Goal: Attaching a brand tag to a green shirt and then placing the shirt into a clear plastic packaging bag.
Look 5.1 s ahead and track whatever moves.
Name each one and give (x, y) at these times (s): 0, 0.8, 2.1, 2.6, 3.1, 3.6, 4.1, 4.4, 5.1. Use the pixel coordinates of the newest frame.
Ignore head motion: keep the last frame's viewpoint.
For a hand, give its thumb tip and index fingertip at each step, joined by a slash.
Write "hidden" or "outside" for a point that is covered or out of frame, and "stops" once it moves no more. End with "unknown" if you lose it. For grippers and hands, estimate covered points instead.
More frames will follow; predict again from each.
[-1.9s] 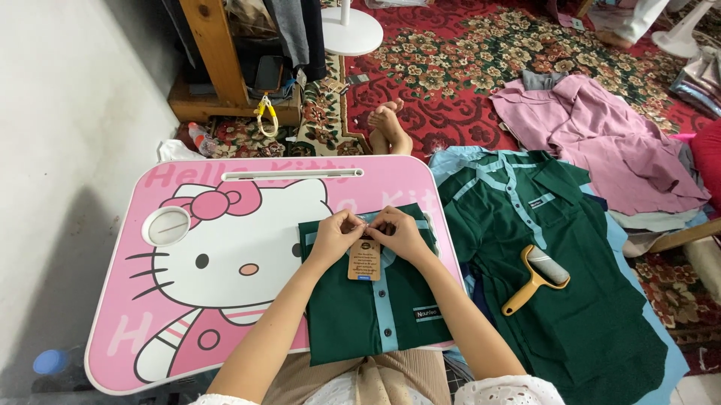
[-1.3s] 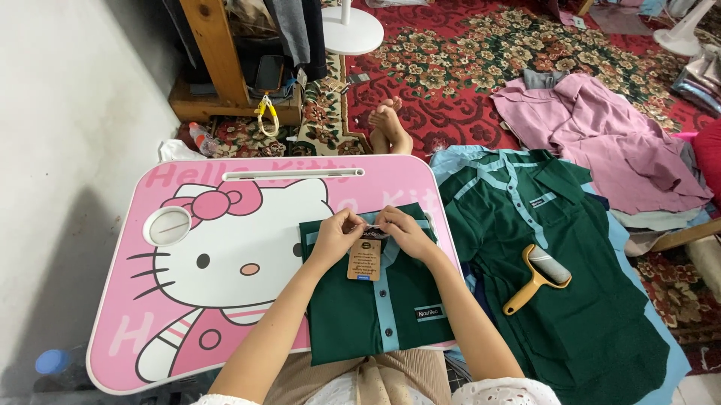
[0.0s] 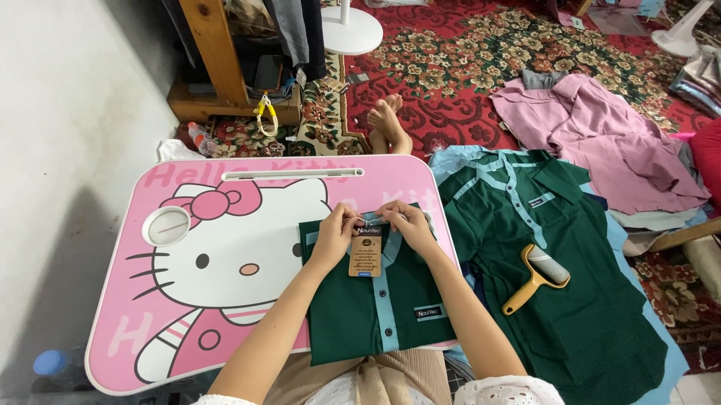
left hand: (355, 216)/(355, 220) (358, 217)/(356, 218) (368, 222)/(365, 223) (362, 230)/(373, 214) (365, 226)/(370, 216) (365, 224)/(367, 227) (370, 231)/(367, 220) stops
right hand: (386, 211)/(393, 226) (392, 213)/(382, 210) (372, 224)/(367, 222) stops

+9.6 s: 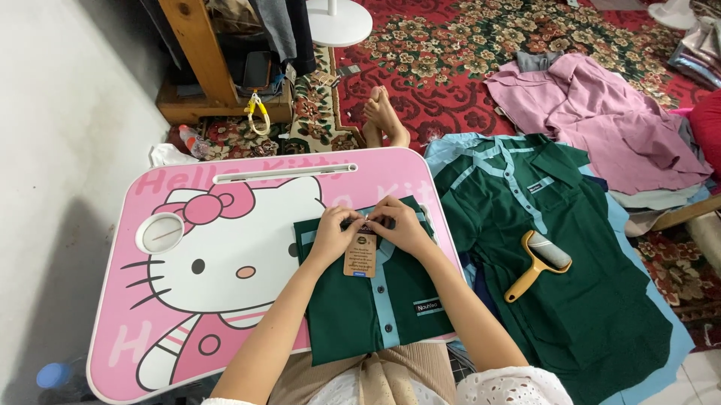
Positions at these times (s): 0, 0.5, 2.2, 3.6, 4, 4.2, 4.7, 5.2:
folded green shirt: (373, 283) (373, 283) (271, 342) stops
brown cardboard brand tag: (359, 255) (359, 255) (322, 255) stops
clear plastic packaging bag: hidden hidden hidden outside hidden hidden (312, 288) (332, 272)
left hand: (361, 219)/(363, 222) (361, 219)/(363, 223) (255, 376)/(225, 338) unknown
right hand: (370, 223)/(370, 218) (376, 221)/(375, 223) (328, 170)/(331, 167) (225, 227)/(226, 222) unknown

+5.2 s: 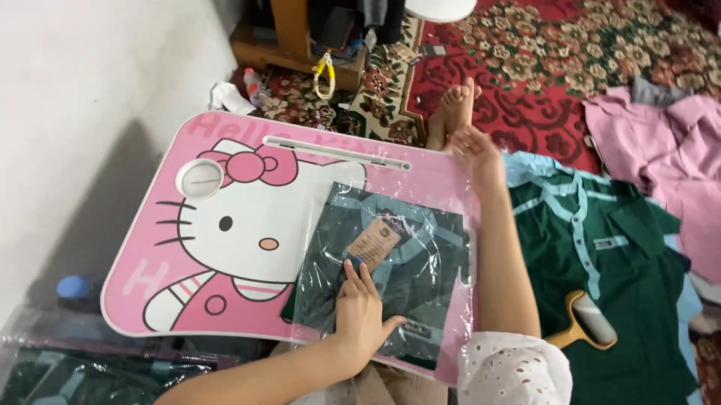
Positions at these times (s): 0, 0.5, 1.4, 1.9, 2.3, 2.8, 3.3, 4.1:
folded green shirt: (383, 273) (394, 260) (363, 249) (333, 234) (332, 237) (334, 239) (354, 265) (360, 259)
brown cardboard brand tag: (373, 243) (373, 243) (378, 224) (368, 223) (358, 222) (358, 222) (376, 257) hidden
clear plastic packaging bag: (389, 264) (397, 252) (363, 257) (328, 233) (324, 235) (303, 226) (292, 230) (212, 203)
left hand: (402, 310)/(358, 260) (402, 316)/(371, 247) (318, 285)/(347, 220) (372, 261)/(380, 220) (405, 318)/(401, 279) (308, 280)/(305, 266) (262, 279)/(258, 266) (239, 274)/(242, 260)
right hand: (484, 132)/(467, 124) (459, 221)/(468, 197) (470, 215)/(470, 210) (423, 250)/(422, 242) (455, 257)/(444, 247) (372, 315)/(361, 266) (368, 332)/(360, 306) (363, 267)/(392, 216)

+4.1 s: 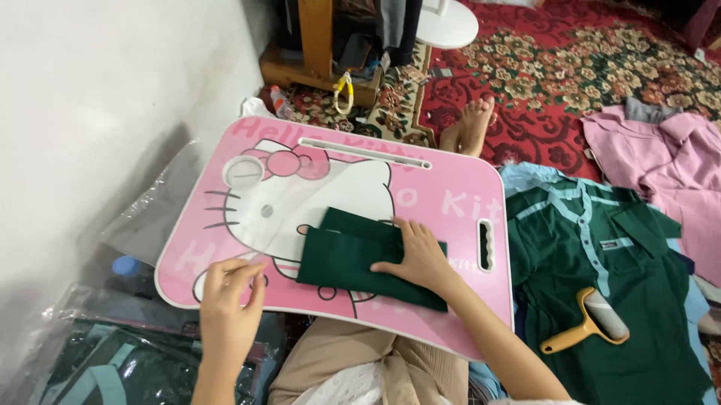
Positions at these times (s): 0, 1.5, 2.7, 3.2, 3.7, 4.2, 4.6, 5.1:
folded green shirt: (370, 259) (406, 276) (365, 242) (359, 256) (358, 275) (353, 284) (340, 278) (333, 274)
brown cardboard brand tag: hidden hidden hidden hidden hidden (363, 313) (341, 295) (353, 277)
clear plastic packaging bag: (231, 214) (340, 238) (385, 270) (376, 278) (371, 284) (368, 291) (361, 293) (359, 289)
left hand: (260, 278)/(262, 264) (437, 361)/(450, 354) (465, 401)/(473, 398) (456, 397)/(465, 392) (441, 396)/(455, 389) (434, 401)/(457, 389) outside/(456, 403) (367, 288)/(374, 265)
right hand: (373, 267)/(396, 216) (444, 321)/(453, 288) (390, 272)/(395, 245) (370, 299)/(371, 244) (365, 338)/(353, 323) (369, 328)/(349, 297) (341, 299)/(339, 254) (409, 304)/(410, 258)

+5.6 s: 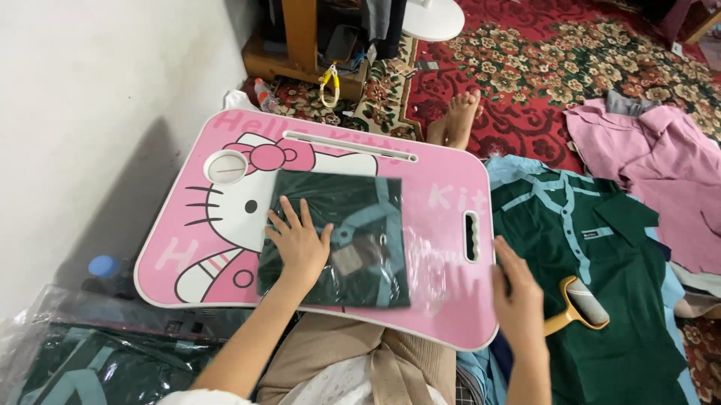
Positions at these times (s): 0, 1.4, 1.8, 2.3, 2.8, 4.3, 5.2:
folded green shirt: (336, 240) (378, 269) (377, 267) (379, 265) (377, 266) (383, 266) (377, 256)
brown cardboard brand tag: (349, 259) (407, 249) (407, 249) (407, 249) (407, 249) (412, 255) hidden
clear plastic packaging bag: (358, 243) (381, 250) (380, 250) (381, 250) (379, 261) (383, 264) (377, 254)
left hand: (329, 226)/(300, 202) (374, 201)/(356, 179) (366, 193)/(354, 174) (340, 181)/(337, 170) (333, 187)/(320, 179) (347, 182)/(331, 190) (399, 187)/(372, 164)
right hand: (491, 274)/(491, 246) (415, 201)/(433, 185) (414, 195)/(430, 183) (426, 196)/(432, 182) (445, 208)/(451, 196) (462, 199)/(464, 216) (403, 190)/(425, 174)

